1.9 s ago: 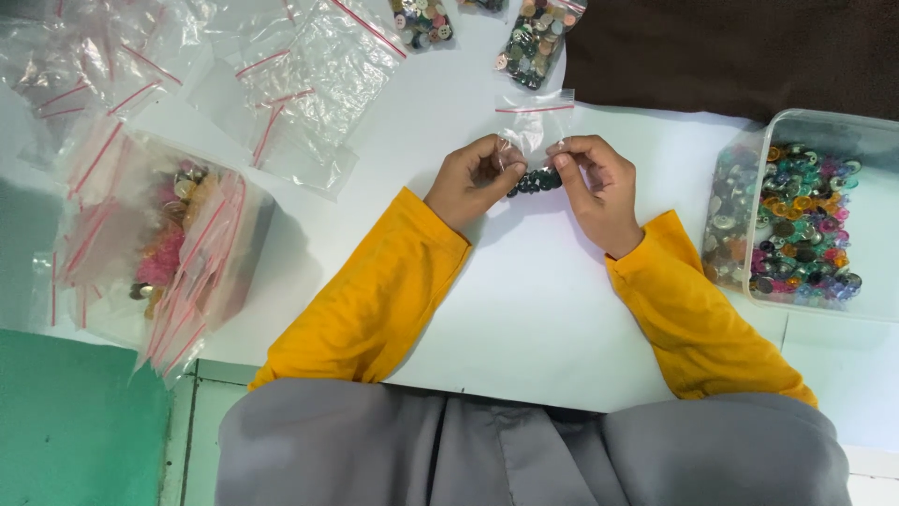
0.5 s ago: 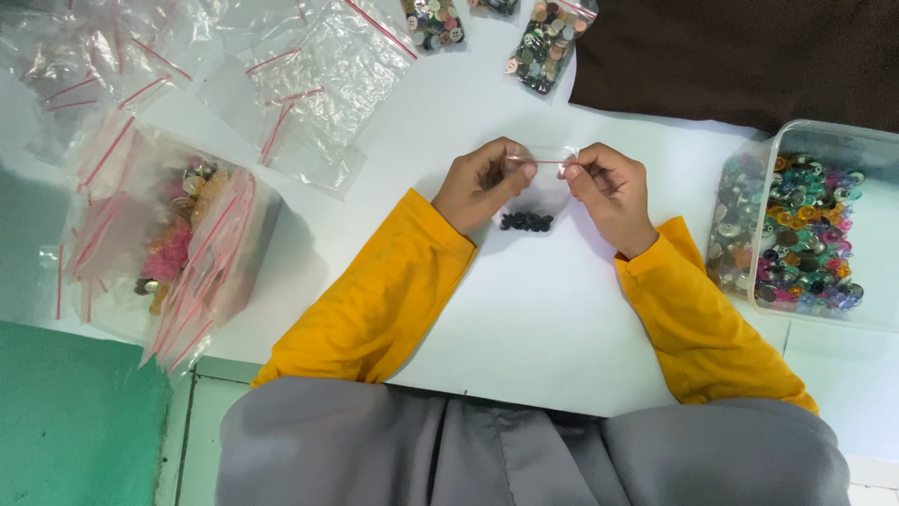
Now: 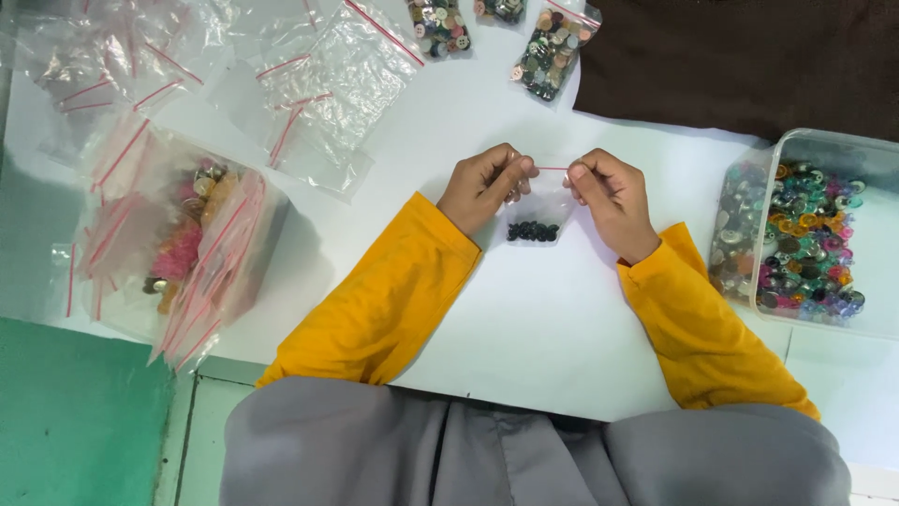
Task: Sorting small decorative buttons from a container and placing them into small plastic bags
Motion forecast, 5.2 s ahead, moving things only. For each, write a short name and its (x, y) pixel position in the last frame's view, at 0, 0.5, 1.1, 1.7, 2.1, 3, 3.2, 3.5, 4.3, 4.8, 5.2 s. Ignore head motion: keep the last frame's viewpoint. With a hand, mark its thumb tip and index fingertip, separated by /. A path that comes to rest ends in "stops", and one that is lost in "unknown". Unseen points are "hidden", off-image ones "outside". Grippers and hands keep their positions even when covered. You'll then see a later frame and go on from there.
small zip bag of black buttons: (537, 209) (534, 208) (388, 251) (119, 298) (134, 289) (140, 284) (142, 296) (142, 296) (142, 296) hidden hidden
left hand: (526, 162)/(525, 180) (520, 159)/(524, 178) (355, 278)/(351, 269) (34, 359)/(29, 365) (74, 337)/(68, 334) (96, 325)/(28, 317) (142, 375)/(84, 367) (420, 269)/(410, 251) (774, 292)/(783, 261) (751, 292)/(788, 206) (744, 233)/(769, 212)
right hand: (575, 165)/(570, 185) (571, 159)/(558, 174) (389, 256)/(392, 245) (102, 289)/(55, 302) (108, 279)/(74, 293) (134, 283)/(93, 264) (157, 304)/(106, 288) (406, 233)/(394, 217) (801, 307)/(807, 246) (776, 272)/(823, 188) (807, 251)/(806, 214)

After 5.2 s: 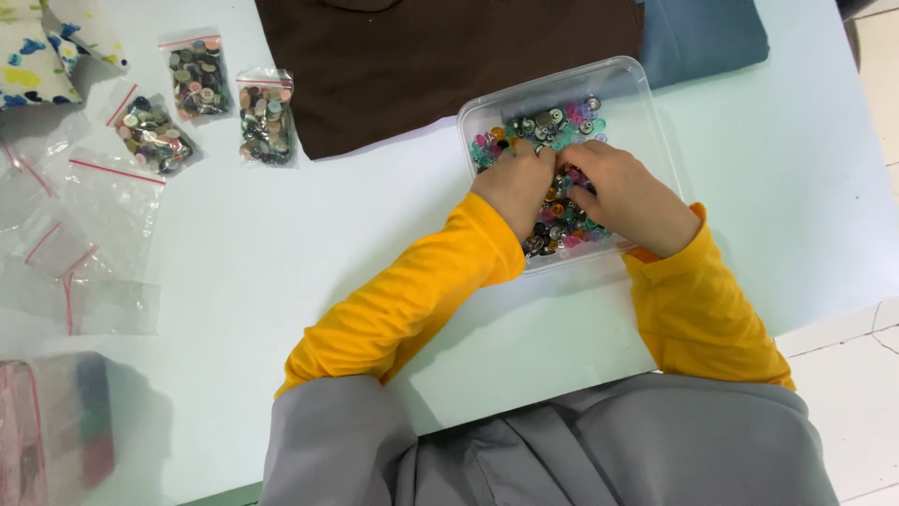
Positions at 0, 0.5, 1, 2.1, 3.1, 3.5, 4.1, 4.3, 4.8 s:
left hand: (533, 190)/(538, 165) (550, 143)/(568, 113) (554, 218)/(563, 154) (530, 194)/(547, 156) (545, 175)/(546, 144) (558, 156)/(561, 150) (541, 165)/(551, 153) (545, 169)/(553, 157) (539, 157)/(544, 129)
right hand: (569, 189)/(552, 158) (588, 140)/(574, 103) (558, 210)/(554, 125) (549, 222)/(543, 168) (572, 154)/(563, 137) (574, 147)/(573, 131) (560, 209)/(562, 189) (563, 204)/(566, 193) (559, 159)/(552, 140)

